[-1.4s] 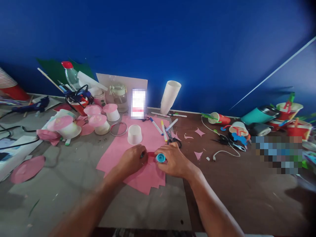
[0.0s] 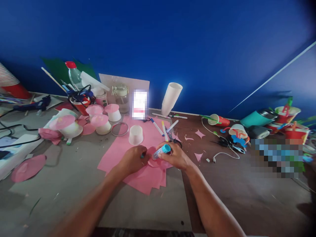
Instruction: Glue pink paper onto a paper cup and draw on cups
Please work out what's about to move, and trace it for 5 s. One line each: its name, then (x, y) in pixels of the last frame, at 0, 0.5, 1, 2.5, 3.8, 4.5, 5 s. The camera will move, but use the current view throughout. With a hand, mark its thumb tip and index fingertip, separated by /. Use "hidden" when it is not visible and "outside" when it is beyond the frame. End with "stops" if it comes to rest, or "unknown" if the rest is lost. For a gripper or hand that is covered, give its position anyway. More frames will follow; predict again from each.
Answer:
blue and white glue stick: (162, 151) (161, 152) (159, 157) (163, 156) (161, 149) (160, 145) (164, 145)
pink paper circle: (153, 157) (151, 156) (151, 155) (153, 159) (154, 151) (152, 148) (153, 142)
left hand: (148, 154)/(144, 160) (144, 153)/(145, 158) (144, 154)/(144, 159) (144, 155)/(144, 159) (152, 155)/(147, 159) (151, 153)/(150, 142) (153, 147)/(147, 139)
right hand: (160, 154)/(157, 153) (158, 156)/(155, 154) (154, 161)/(151, 157) (162, 159)/(161, 161) (158, 151)/(155, 148) (157, 145)/(155, 142) (159, 146)/(158, 139)

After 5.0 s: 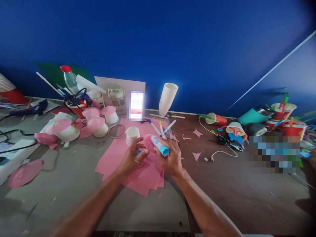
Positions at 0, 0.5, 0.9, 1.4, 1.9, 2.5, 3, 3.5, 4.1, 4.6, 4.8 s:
blue and white glue stick: (160, 146) (158, 148) (156, 150) (164, 141) (163, 142) (164, 142) (159, 154) (159, 149) (162, 146) (158, 153) (158, 153)
blue glue stick cap: (138, 152) hidden hidden hidden (136, 150) (137, 154) (137, 153) (136, 152) (138, 155) (139, 158) (139, 160)
pink paper circle: (150, 144) (148, 146) (148, 150) (150, 146) (149, 146) (150, 154) (150, 155) (151, 151) (150, 160) (153, 164) (153, 164)
left hand: (149, 148)/(144, 140) (147, 147)/(145, 150) (150, 147)/(144, 153) (147, 145)/(144, 155) (146, 149)/(144, 147) (146, 155)/(141, 156) (147, 153)/(145, 154) (147, 149)/(149, 143) (148, 152)/(139, 160) (148, 154)/(150, 158) (150, 159)/(150, 163)
right hand: (155, 146)/(154, 140) (154, 149)/(151, 143) (152, 151)/(150, 145) (162, 143)/(162, 139) (162, 143)/(162, 139) (170, 135)/(163, 139) (160, 142)/(156, 152) (160, 137)/(158, 145) (163, 137)/(161, 145) (150, 157)/(155, 160) (152, 158)/(154, 160)

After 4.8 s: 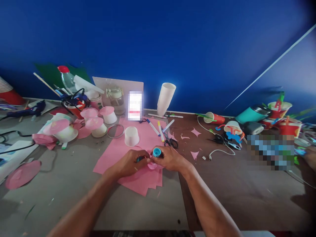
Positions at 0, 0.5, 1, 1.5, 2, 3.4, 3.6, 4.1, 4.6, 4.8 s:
blue and white glue stick: (157, 153) (157, 152) (156, 151) (154, 150) (150, 150) (156, 156) (155, 159) (160, 153) (153, 154) (151, 156)
blue glue stick cap: (138, 159) (140, 161) (139, 160) (136, 154) (133, 150) (133, 150) (133, 150) (134, 151) (136, 152) (136, 152)
pink paper circle: (152, 164) (153, 163) (152, 161) (148, 157) (142, 154) (147, 156) (147, 155) stops
left hand: (149, 159)/(149, 163) (150, 160)/(144, 167) (149, 157)/(146, 164) (146, 151)/(144, 154) (142, 146)/(139, 151) (143, 147)/(142, 151) (141, 149)/(140, 154) (137, 149)/(137, 153) stops

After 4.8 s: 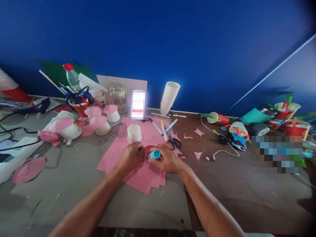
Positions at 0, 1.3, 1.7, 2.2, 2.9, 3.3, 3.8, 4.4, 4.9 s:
blue and white glue stick: (154, 155) (160, 153) (163, 152) (164, 151) (171, 131) (162, 135) (153, 139) stops
blue glue stick cap: (139, 151) (141, 152) (141, 153) (140, 152) (137, 149) (136, 148) stops
right hand: (148, 160)/(147, 156) (155, 158)/(152, 154) (158, 155)/(156, 153) (159, 153)/(157, 151) (182, 128)/(170, 128) (162, 138)/(164, 132) (157, 144)/(158, 138) (157, 143)/(157, 133) (162, 144)/(159, 143)

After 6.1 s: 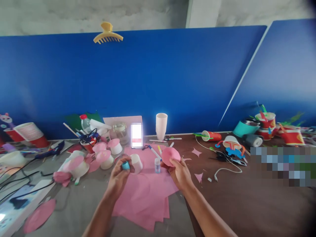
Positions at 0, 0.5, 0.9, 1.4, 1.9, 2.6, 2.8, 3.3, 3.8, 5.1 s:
blue and white glue stick: (157, 165) (157, 165) (157, 165) (157, 168) (156, 171) (164, 161) (168, 161) (152, 178) (149, 182) (146, 180)
blue glue stick cap: (125, 166) hidden hidden hidden hidden (124, 165) (117, 163) (140, 178) (137, 177) (137, 177)
pink paper circle: (170, 157) (155, 157) (144, 145) (134, 157) stops
left hand: (130, 168)/(129, 158) (137, 168)/(131, 159) (136, 167)/(132, 159) (135, 169)/(134, 161) (136, 169)/(133, 163) (129, 166)/(129, 159) (122, 161)/(121, 156) (152, 177)/(149, 179) (147, 177)/(143, 183) (149, 177)/(142, 179)
right hand: (169, 158)/(168, 157) (167, 146)/(153, 148) (149, 138)/(144, 136) (130, 163)/(128, 154) (147, 166)/(145, 157) (156, 169)/(153, 163) (161, 167)/(159, 164) (153, 181)/(149, 185) (153, 196)/(150, 194) (152, 196)/(151, 190)

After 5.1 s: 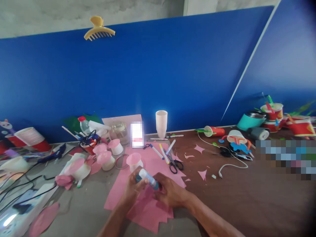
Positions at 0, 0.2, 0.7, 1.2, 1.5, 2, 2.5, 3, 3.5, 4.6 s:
blue and white glue stick: (149, 179) (150, 180) (149, 180) (150, 180) (151, 180) (153, 176) (163, 170) (162, 173) (163, 177) (176, 150)
blue glue stick cap: (138, 178) (140, 180) (139, 179) (140, 179) (141, 180) (145, 181) (149, 178) (149, 179) (153, 183) (169, 145)
left hand: (150, 178)/(144, 180) (152, 179)/(145, 181) (151, 180)/(144, 181) (152, 180)/(145, 181) (153, 181)/(146, 182) (155, 186)/(153, 178) (154, 182)/(150, 169) (154, 184)/(151, 169) (154, 187)/(155, 169) (113, 163)/(116, 162)
right hand: (154, 196)/(153, 191) (156, 190)/(157, 186) (152, 194)/(153, 185) (155, 193)/(152, 187) (155, 195)/(151, 185) (154, 181)/(151, 177) (165, 172)/(165, 167) (162, 175)/(164, 169) (165, 181)/(163, 176) (179, 149)/(179, 154)

